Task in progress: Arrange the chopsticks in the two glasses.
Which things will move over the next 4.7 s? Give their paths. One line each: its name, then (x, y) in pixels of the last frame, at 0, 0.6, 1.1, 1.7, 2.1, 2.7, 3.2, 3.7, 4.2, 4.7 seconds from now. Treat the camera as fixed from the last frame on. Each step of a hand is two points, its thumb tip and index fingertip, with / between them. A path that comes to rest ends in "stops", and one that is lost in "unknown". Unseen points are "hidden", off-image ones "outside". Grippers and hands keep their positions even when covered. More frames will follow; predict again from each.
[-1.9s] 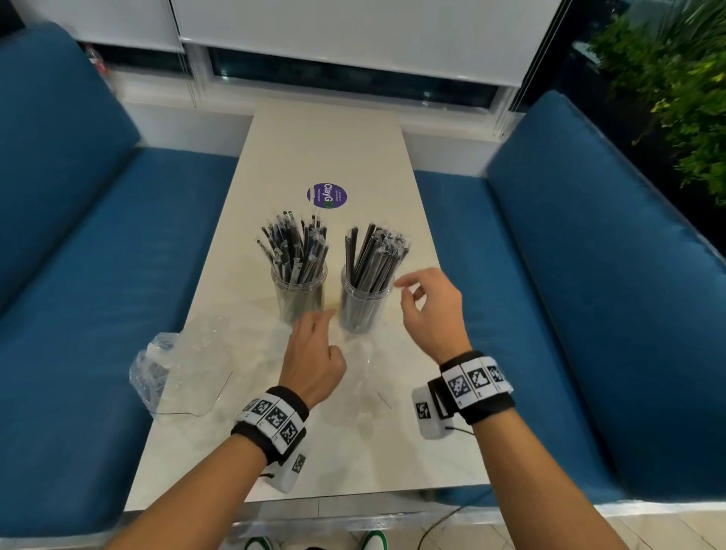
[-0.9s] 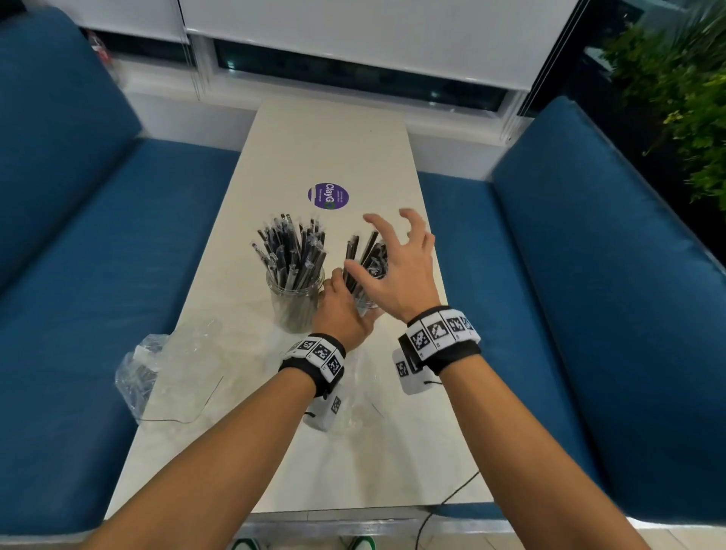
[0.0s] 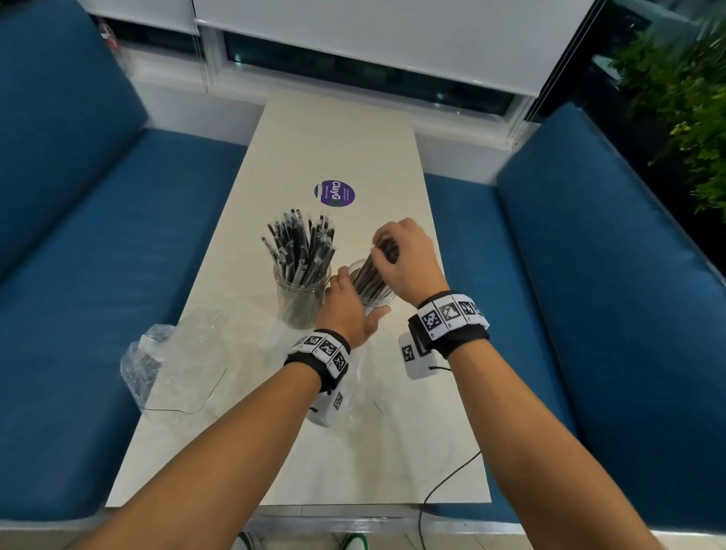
bundle of wrapped dark chopsticks: (301, 254) (301, 254) (301, 254) (301, 254) (301, 254) (301, 254) (301, 254) (301, 254) (301, 254) (289, 244)
left hand: (385, 307)/(337, 269) (384, 308)/(337, 269) (385, 305)/(337, 270) (384, 309)/(337, 270) (378, 310)/(335, 271) (384, 308)/(336, 270) (384, 307)/(337, 269) (387, 307)/(330, 272) (329, 319)/(322, 329) (309, 298)/(251, 248)
right hand: (373, 249)/(375, 242) (379, 238)/(375, 243) (377, 235)/(378, 211) (371, 266)/(368, 270) (366, 282)/(367, 267) (387, 234)/(376, 231) (415, 232)/(400, 221) (395, 261)/(402, 250) (403, 243)/(387, 242) (280, 264)/(294, 238)

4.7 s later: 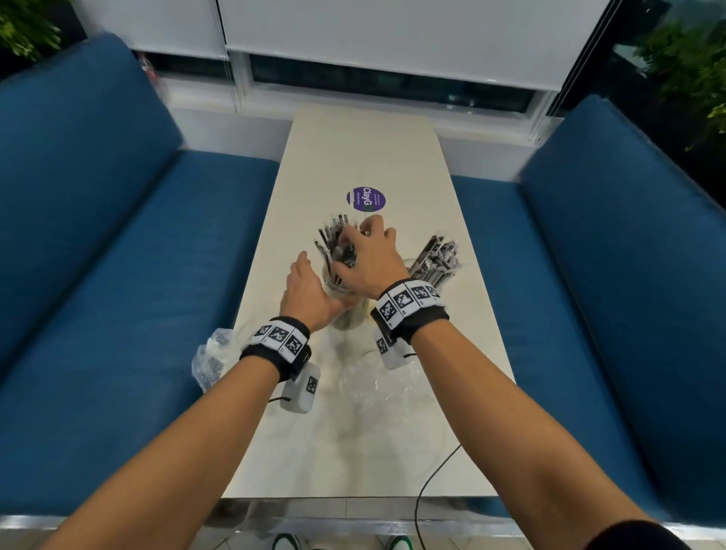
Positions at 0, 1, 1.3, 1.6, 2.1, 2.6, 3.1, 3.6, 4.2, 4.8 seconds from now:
bundle of wrapped dark chopsticks: (339, 247) (338, 255) (341, 251) (339, 263) (349, 263) (348, 264) (346, 258) (345, 254) (350, 258) (353, 262)
left hand: (360, 297)/(302, 254) (367, 294)/(336, 265) (369, 288)/(338, 260) (365, 295)/(332, 263) (369, 292)/(336, 264) (365, 293)/(328, 260) (365, 293)/(337, 264) (366, 293)/(336, 262) (369, 294)/(333, 264) (366, 293)/(327, 259)
right hand: (334, 266)/(345, 242) (350, 239)/(348, 233) (337, 244)/(351, 217) (324, 243)/(331, 236) (350, 211)/(366, 200) (349, 237)/(357, 240) (331, 273)/(341, 242) (335, 251)/(347, 227) (354, 221)/(349, 225) (369, 193)/(360, 196)

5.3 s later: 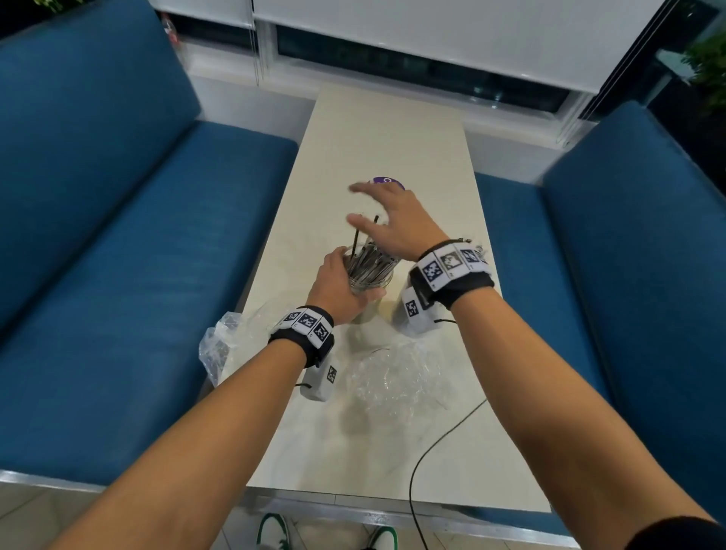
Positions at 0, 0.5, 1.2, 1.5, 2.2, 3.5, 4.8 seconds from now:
clear plastic bag: (395, 378) (395, 378) (395, 378) (395, 378) (395, 378) (395, 378) (382, 401)
left hand: (383, 290)/(345, 252) (382, 292)/(344, 252) (379, 291)/(341, 250) (377, 293)/(341, 251) (383, 292)/(345, 254) (378, 293)/(347, 262) (372, 373)/(367, 362)
right hand: (349, 217)/(350, 195) (379, 217)/(375, 227) (360, 246)/(363, 227) (370, 242)/(374, 216) (356, 254)/(354, 246) (358, 249)/(354, 230) (383, 409)/(390, 383)

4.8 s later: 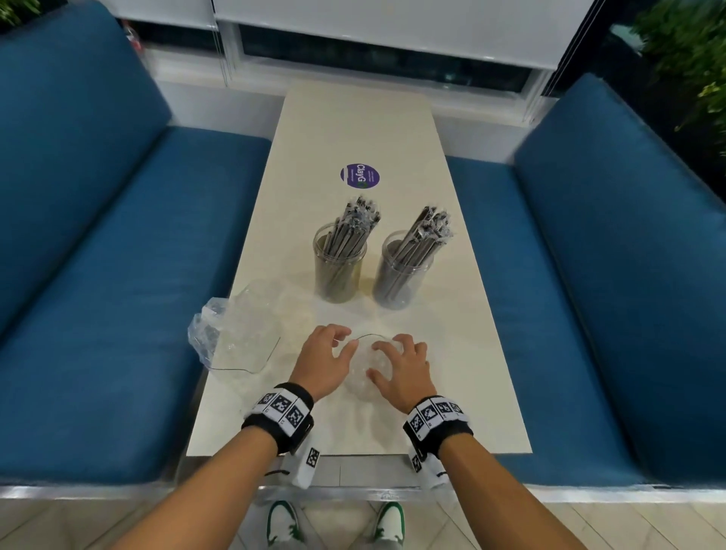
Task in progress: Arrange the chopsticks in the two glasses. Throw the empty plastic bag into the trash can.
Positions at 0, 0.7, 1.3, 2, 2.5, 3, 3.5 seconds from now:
clear plastic bag: (365, 363) (348, 330) (384, 329) (309, 318) (277, 334) (287, 321) (231, 376)
crumpled translucent plastic bag: (235, 329) (235, 329) (235, 329) (288, 339) (271, 336) (283, 315) (223, 356)
left hand: (356, 340)/(350, 331) (337, 319)/(340, 304) (295, 318)/(304, 304) (277, 332)/(286, 318) (262, 307)/(288, 313) (274, 307)/(287, 312) (226, 371)/(223, 356)
right hand: (370, 375)/(375, 351) (356, 319)/(361, 306) (372, 320)/(378, 319) (285, 322)/(293, 278) (254, 323)/(274, 310) (291, 320)/(312, 298) (257, 368)/(260, 343)

